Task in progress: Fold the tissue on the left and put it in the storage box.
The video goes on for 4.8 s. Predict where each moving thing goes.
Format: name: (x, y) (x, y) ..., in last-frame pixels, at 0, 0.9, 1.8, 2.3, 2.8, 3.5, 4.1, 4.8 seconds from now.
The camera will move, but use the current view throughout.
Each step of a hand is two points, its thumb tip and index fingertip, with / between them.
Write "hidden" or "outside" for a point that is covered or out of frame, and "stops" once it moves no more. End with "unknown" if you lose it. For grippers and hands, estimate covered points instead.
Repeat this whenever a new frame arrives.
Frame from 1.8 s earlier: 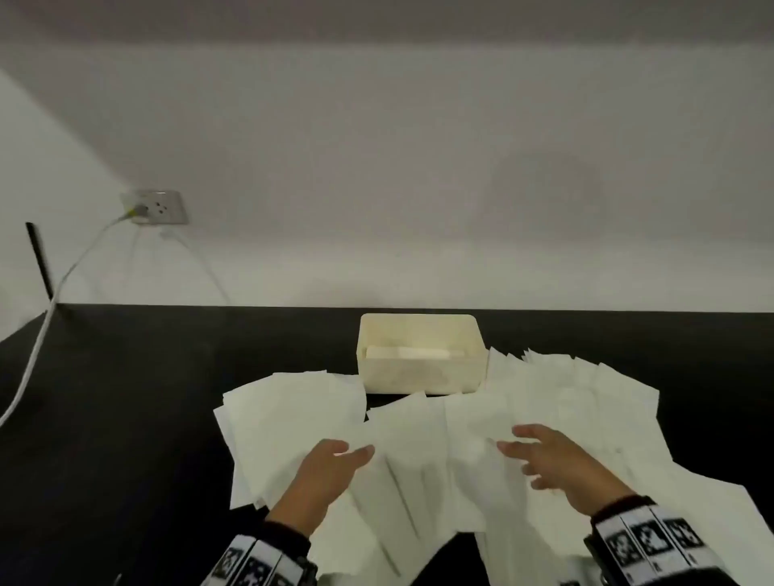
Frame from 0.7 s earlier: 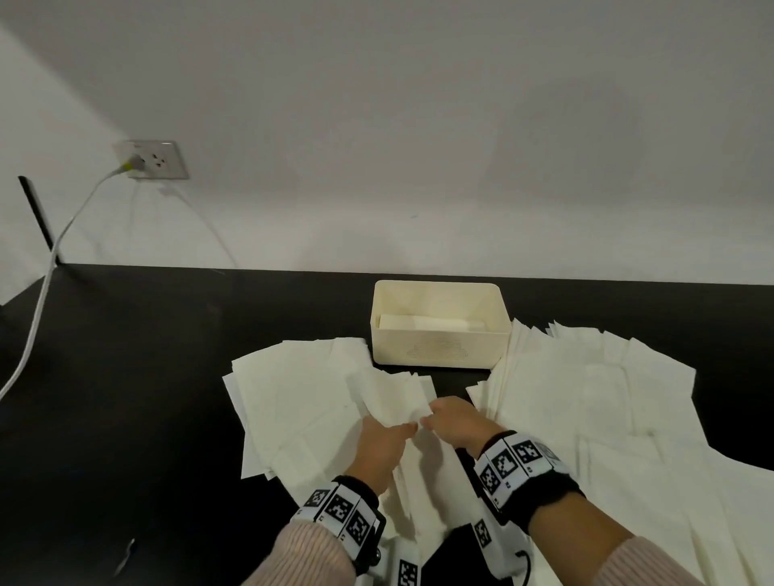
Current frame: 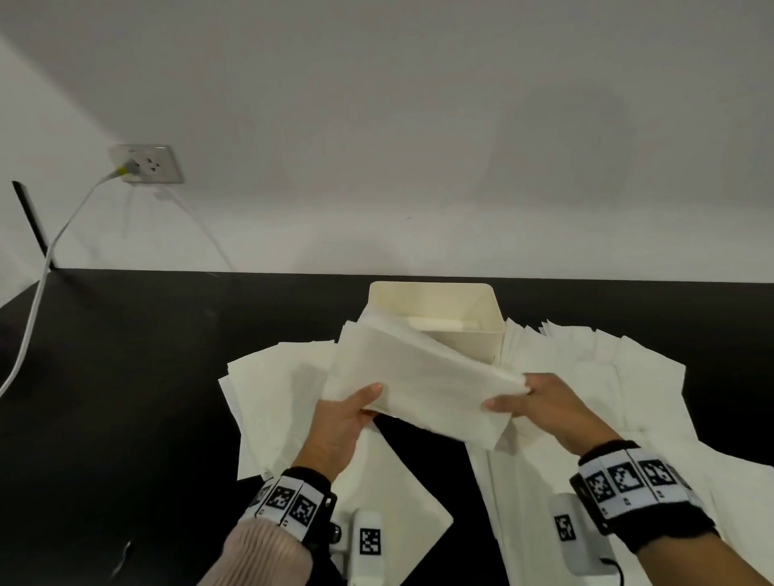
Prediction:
stack of white tissues: (421, 381) (470, 407) (470, 425) (469, 424) (466, 413) (472, 378) (479, 406) (476, 405)
left hand: (383, 387)/(381, 369) (437, 432)/(420, 397) (439, 431)/(414, 386) (429, 427)/(419, 393) (427, 413)/(420, 395) (476, 387)/(463, 358) (421, 414)/(418, 394) (433, 406)/(427, 392)
right hand: (484, 403)/(490, 395) (508, 430)/(510, 408) (510, 440)/(511, 417) (504, 440)/(503, 413) (500, 420)/(502, 408) (475, 368)/(487, 311) (524, 412)/(530, 401) (509, 412)/(515, 407)

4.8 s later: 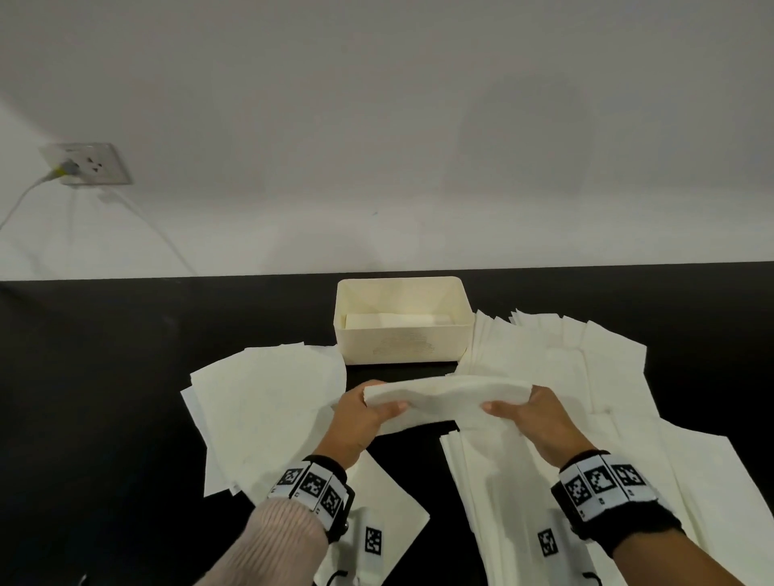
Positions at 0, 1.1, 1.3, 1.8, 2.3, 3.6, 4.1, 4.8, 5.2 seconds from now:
stack of white tissues: (447, 400) (438, 414) (437, 415) (431, 412) (406, 293) (398, 320) stops
stack of white tissues: (373, 503) (373, 503) (373, 503) (373, 503) (373, 503) (373, 503) (373, 503) (331, 511) (343, 435)
left hand: (406, 404)/(399, 389) (406, 419)/(392, 392) (401, 422)/(394, 399) (390, 411)/(384, 402) (361, 291)/(345, 279) (363, 283)/(355, 278) (253, 423)/(222, 419) (322, 497)/(312, 480) (318, 437)/(312, 412)
right hand: (481, 404)/(486, 398) (478, 425)/(479, 404) (478, 422)/(479, 404) (469, 418)/(475, 407) (459, 288)/(475, 261) (410, 292)/(415, 291) (363, 425)/(380, 410) (325, 505)/(331, 489) (381, 485)/(386, 466)

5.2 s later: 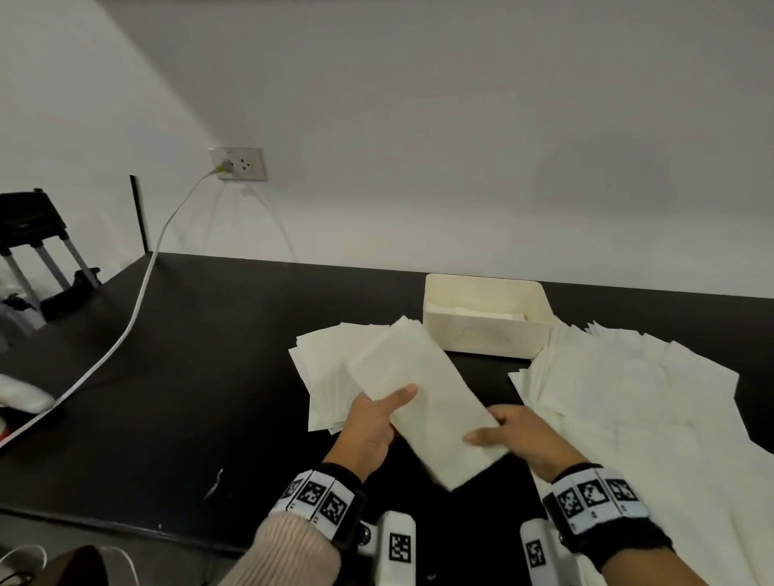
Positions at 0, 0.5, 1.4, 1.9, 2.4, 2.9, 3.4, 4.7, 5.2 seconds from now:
stack of white tissues: (426, 402) (462, 429) (459, 424) (457, 423) (454, 419) (467, 370) (462, 421) (467, 413) (466, 413)
left hand: (416, 389)/(408, 371) (425, 433)/(416, 404) (423, 421)/(416, 395) (420, 415)/(416, 392) (414, 405)/(416, 385) (472, 368)/(466, 350) (416, 424)/(414, 402) (430, 415)/(422, 398) (427, 420)/(419, 401)
right hand: (463, 442)/(467, 429) (495, 441)/(497, 414) (493, 434)/(497, 410) (490, 431)/(499, 413) (497, 419)/(499, 405) (479, 398)/(486, 354) (502, 426)/(507, 410) stops

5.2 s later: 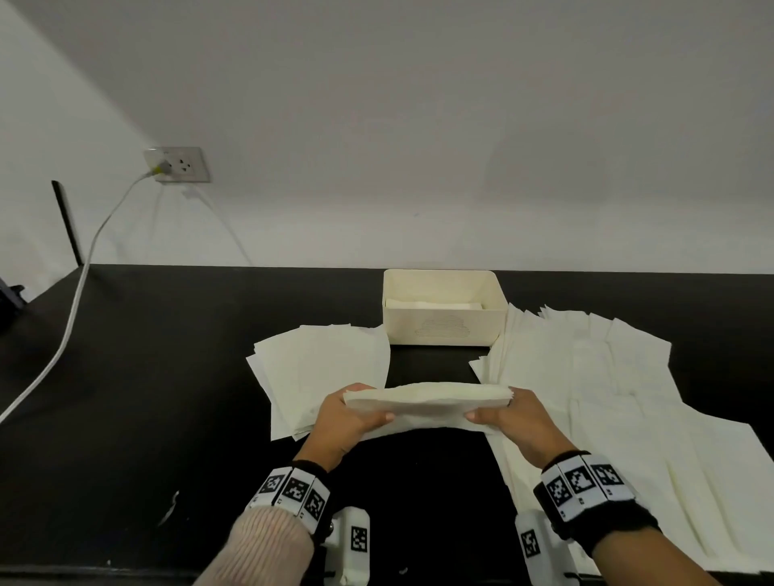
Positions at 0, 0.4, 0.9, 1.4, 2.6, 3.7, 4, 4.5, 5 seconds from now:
stack of white tissues: (428, 405) (428, 398) (442, 261) (442, 291) (436, 304) stops
stack of white tissues: (321, 369) (321, 369) (321, 369) (321, 369) (342, 362) (348, 357) (349, 359) (351, 355) (416, 390)
left hand: (391, 416)/(383, 397) (392, 404)/(382, 385) (391, 263)/(368, 248) (397, 283)/(403, 283) (339, 319)/(318, 316) (338, 372)/(334, 353) (339, 354)/(322, 333) (348, 331)/(343, 319) (365, 405)/(362, 382)
right hand: (465, 419)/(467, 398) (468, 401)/(470, 384) (493, 251)/(509, 221) (482, 280)/(471, 288) (378, 350)/(381, 345) (347, 364)/(367, 342) (347, 357)/(351, 332) (369, 390)/(370, 358) (454, 383)/(456, 364)

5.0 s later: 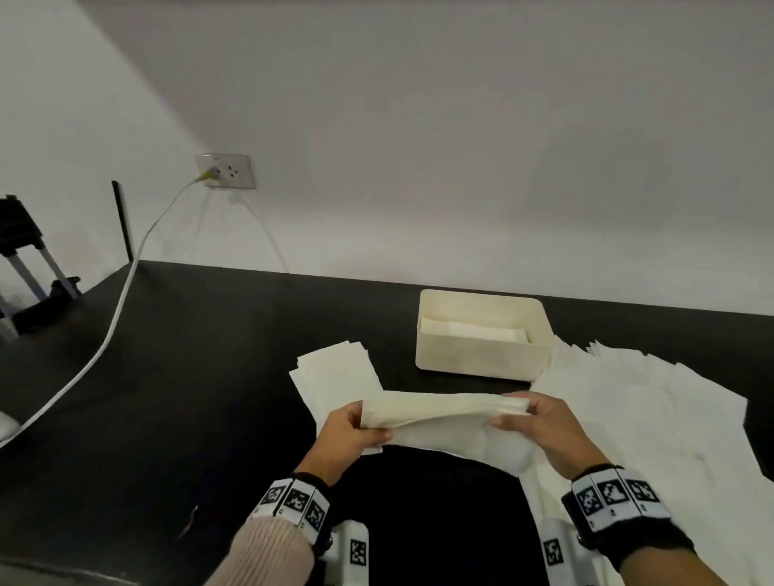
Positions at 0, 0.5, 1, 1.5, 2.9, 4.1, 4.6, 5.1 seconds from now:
stack of white tissues: (447, 426) (447, 433) (444, 427) (453, 422) (457, 419) (456, 392) (472, 424) (469, 425)
left hand: (392, 437)/(391, 412) (407, 447)/(393, 418) (402, 434)/(399, 417) (414, 429)/(400, 407) (420, 424)/(410, 401) (457, 372)/(453, 354) (407, 430)/(402, 414) (426, 425)/(415, 401)
right hand: (491, 425)/(495, 403) (486, 427)/(489, 405) (493, 444)/(489, 422) (482, 426)/(485, 412) (491, 433)/(497, 415) (471, 423)/(467, 391) (507, 425)/(516, 407) (503, 442)/(507, 416)

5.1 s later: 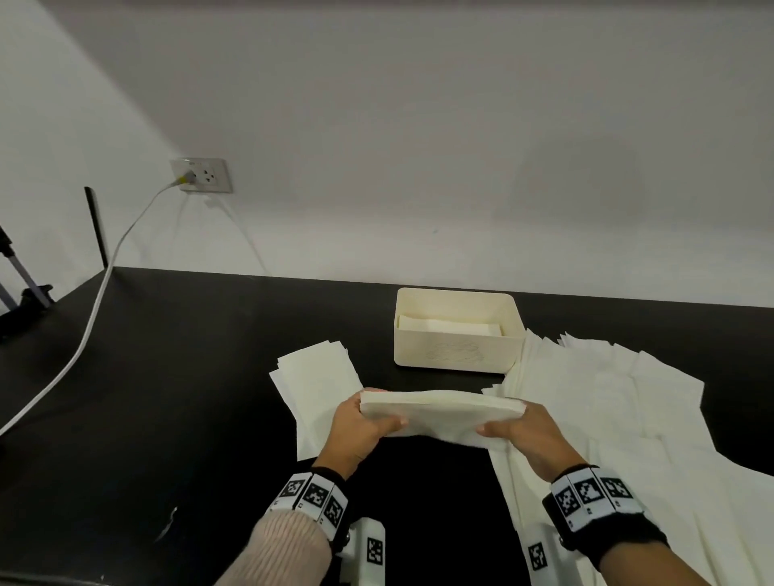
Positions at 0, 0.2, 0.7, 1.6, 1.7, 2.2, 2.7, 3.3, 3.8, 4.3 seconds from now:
stack of white tissues: (441, 414) (437, 422) (433, 419) (434, 404) (436, 385) (448, 293) (453, 326) (446, 321) stops
stack of white tissues: (318, 391) (318, 391) (318, 391) (318, 391) (318, 391) (318, 391) (318, 391) (318, 391) (327, 404) (358, 412)
left hand: (402, 417)/(392, 395) (413, 420)/(397, 393) (404, 423)/(385, 402) (399, 412)/(386, 395) (403, 392)/(396, 381) (411, 294)/(394, 284) (413, 314)/(414, 317) (391, 283)/(379, 280) (319, 391)/(283, 401) (354, 404)/(358, 386)
right hand: (476, 431)/(480, 406) (468, 440)/(472, 420) (465, 429)/(470, 415) (461, 411)/(473, 396) (465, 389)/(473, 376) (495, 284)/(503, 261) (484, 323)/(482, 330) (421, 292)/(416, 290) (354, 402)/(357, 407) (358, 400)/(373, 398)

